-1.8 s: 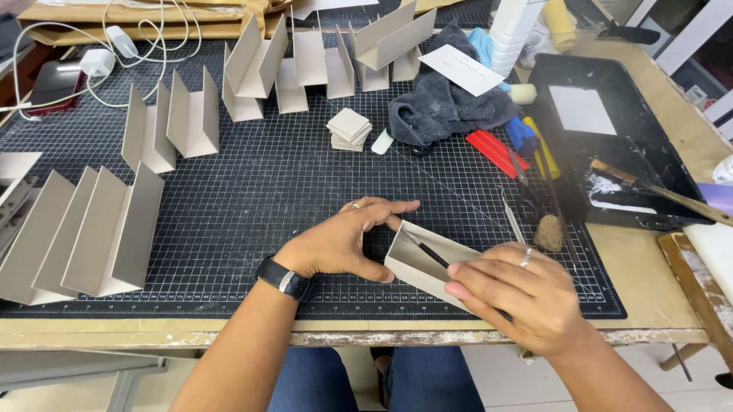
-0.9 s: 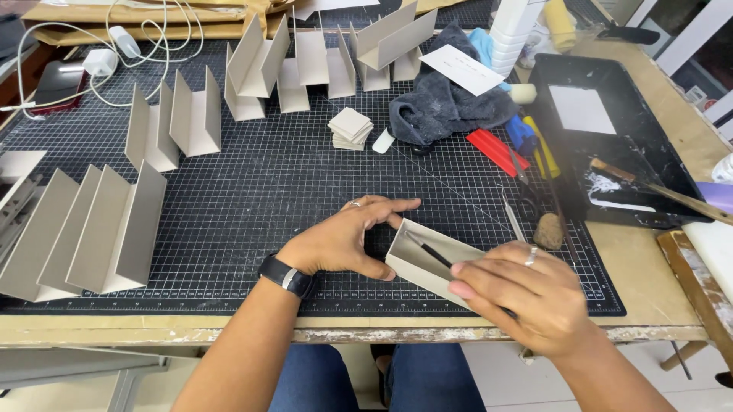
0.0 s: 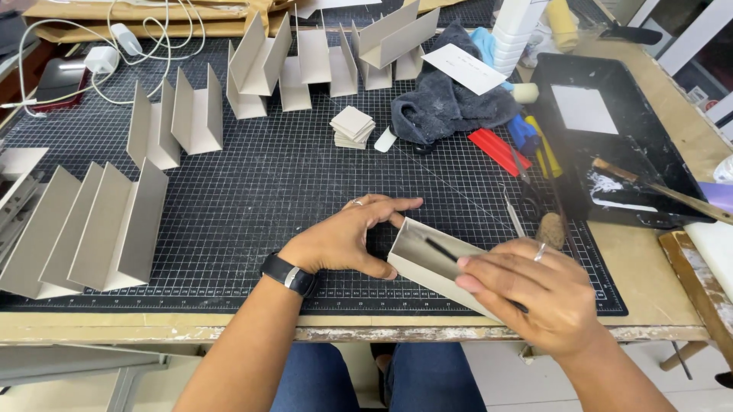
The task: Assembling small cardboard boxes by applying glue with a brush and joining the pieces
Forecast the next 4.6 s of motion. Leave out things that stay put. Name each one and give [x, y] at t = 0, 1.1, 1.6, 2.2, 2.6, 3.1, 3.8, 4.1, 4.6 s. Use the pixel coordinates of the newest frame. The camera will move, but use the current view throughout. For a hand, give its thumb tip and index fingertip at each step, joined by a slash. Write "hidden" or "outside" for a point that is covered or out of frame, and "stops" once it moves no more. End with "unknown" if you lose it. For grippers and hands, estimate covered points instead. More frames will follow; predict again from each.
long open cardboard box: [447, 269] [447, 265] [424, 259] [442, 278] [473, 284] [481, 284] [474, 287] [472, 286] [473, 281]
thin black glue brush: [467, 265] [711, 223] outside outside outside [692, 189] [700, 190] [723, 208] [509, 243]
left hand: [390, 280]/[422, 204] [379, 272]/[409, 195] [383, 310]/[346, 218] [455, 370]/[370, 288] [417, 328]/[430, 282] [457, 294]/[514, 283] [425, 259]/[402, 188] [438, 263]/[406, 187] [445, 253]/[420, 175]
right hand: [460, 277]/[463, 268] outside outside outside outside [724, 171]/[703, 185] outside/[716, 187] outside/[729, 208] [526, 248]/[503, 241]

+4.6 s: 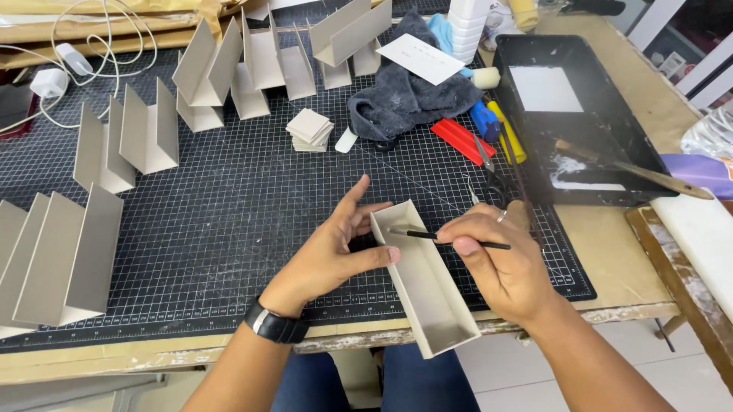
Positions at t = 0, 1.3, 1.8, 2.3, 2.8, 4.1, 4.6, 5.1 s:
long open cardboard box: [424, 278] [434, 275] [440, 277] [442, 274] [441, 274] [418, 274] stops
thin black glue brush: [449, 238] [450, 225] [451, 222] [453, 226] [458, 225] [642, 160] [451, 222] [422, 216]
left hand: [392, 253]/[366, 174] [401, 272]/[399, 225] [429, 308]/[473, 294] [434, 297]/[476, 282] [429, 294]/[476, 280] [403, 283]/[453, 273] [418, 297]/[457, 279] [417, 300]/[455, 280]
right hand: [463, 242]/[445, 236] [450, 223]/[447, 227] [453, 218]/[447, 224] [447, 229]/[447, 227] [453, 226]/[457, 230] [678, 140]/[650, 157] [458, 225]/[442, 223] [416, 218]/[417, 221]

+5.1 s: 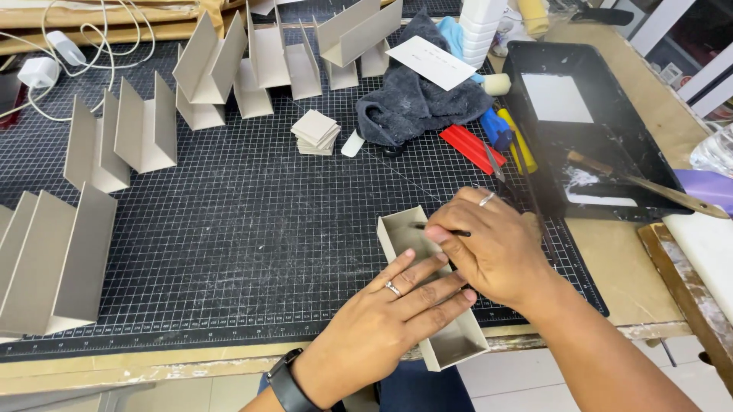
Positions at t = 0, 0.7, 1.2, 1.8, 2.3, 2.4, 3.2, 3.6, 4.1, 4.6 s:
thin black glue brush: [440, 229] [428, 237] [435, 245] [464, 230] [657, 181] [654, 181] [679, 187] [562, 254] [458, 244] [477, 247]
left hand: [432, 316]/[472, 297] [435, 314]/[473, 297] [434, 312]/[473, 297] [431, 319]/[473, 297] [401, 280]/[369, 212] [403, 279]/[372, 209] [406, 257]/[378, 189] [406, 256]/[384, 192] [410, 258]/[400, 206] [411, 259]/[401, 207]
right hand: [435, 231]/[433, 234] [429, 242]/[424, 238] [420, 245]/[427, 240] [459, 236]/[453, 237] [724, 166]/[692, 168] [694, 157]/[665, 175] [701, 171]/[674, 183] [612, 273]/[591, 259] [459, 243]/[451, 244] [483, 249]/[467, 247]

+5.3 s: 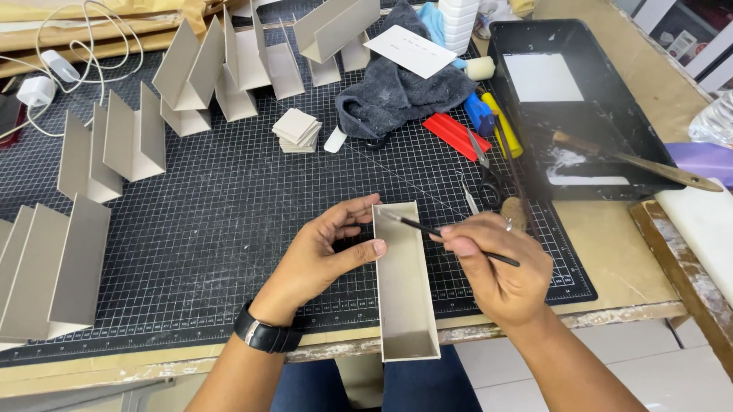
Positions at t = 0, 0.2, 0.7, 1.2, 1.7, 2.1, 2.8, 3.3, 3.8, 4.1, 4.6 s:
thin black glue brush: [449, 238] [436, 236] [442, 242] [431, 238] [448, 245] [441, 244] [430, 243] [437, 238] [439, 240] [438, 240] [489, 232]
left hand: [385, 251]/[376, 200] [385, 251]/[376, 200] [385, 251]/[376, 200] [386, 251]/[377, 200] [385, 250]/[376, 200] [383, 252]/[363, 189] stops
right hand: [452, 238]/[436, 234] [438, 238]/[425, 235] [447, 239]/[434, 237] [436, 242]/[425, 239] [456, 245]/[441, 242] [449, 245]/[436, 240] [436, 243]/[423, 241] [438, 241]/[428, 239] [441, 242]/[430, 239] [443, 243]/[435, 241] [516, 240]/[495, 237]

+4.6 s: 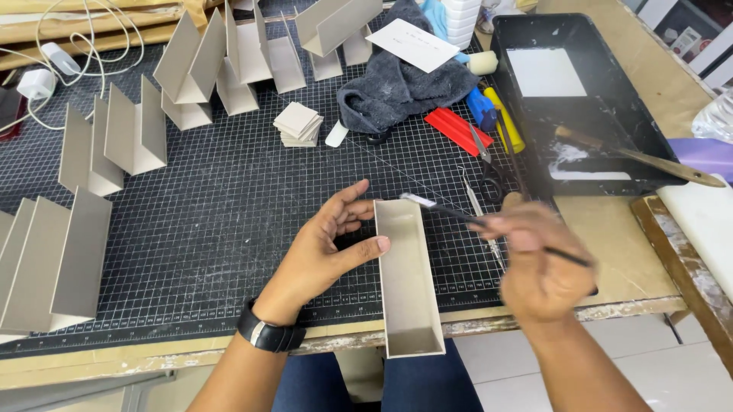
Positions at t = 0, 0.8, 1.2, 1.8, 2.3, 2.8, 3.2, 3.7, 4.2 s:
long open cardboard box: [409, 277] [419, 290] [419, 289] [420, 286] [421, 285] [420, 282] stops
thin black glue brush: [493, 227] [660, 144] [627, 157] [523, 257] [413, 251] [414, 257] [408, 262] [396, 268] [412, 268]
left hand: [383, 249]/[364, 186] [416, 330]/[433, 284] [434, 344]/[465, 307] [345, 285]/[349, 172] [357, 275]/[378, 180] stops
right hand: [520, 234]/[498, 232] [693, 119]/[674, 140] [663, 142]/[643, 149] [557, 272]/[543, 254] [409, 258]/[414, 252] [406, 269]/[409, 258] [401, 275]/[405, 265] [392, 281]/[396, 268] [403, 282]/[409, 268]

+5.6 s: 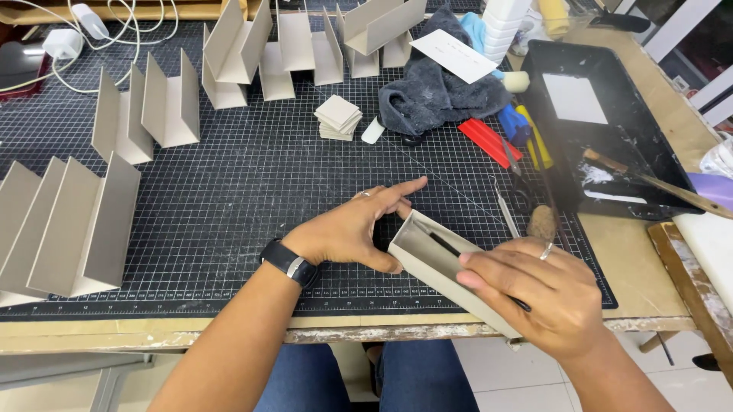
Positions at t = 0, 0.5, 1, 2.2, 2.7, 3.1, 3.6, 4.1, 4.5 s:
long open cardboard box: [456, 277] [455, 277] [455, 276] [371, 244] [363, 245] [365, 244] [365, 252] [397, 284] [426, 282]
thin black glue brush: [470, 263] [464, 261] [474, 267] [670, 204] [669, 212] [658, 215] [637, 219] stops
left hand: [397, 272]/[426, 180] [397, 272]/[426, 180] [396, 272]/[426, 180] [319, 283]/[291, 182] [295, 307]/[259, 191] [294, 296]/[266, 191] [317, 297]/[262, 203] [395, 336]/[277, 290] [436, 341]/[345, 341]
right hand: [460, 273]/[465, 266] [458, 272]/[464, 263] [465, 271]/[472, 263] [721, 207]/[699, 211] [682, 223]/[676, 217] unknown

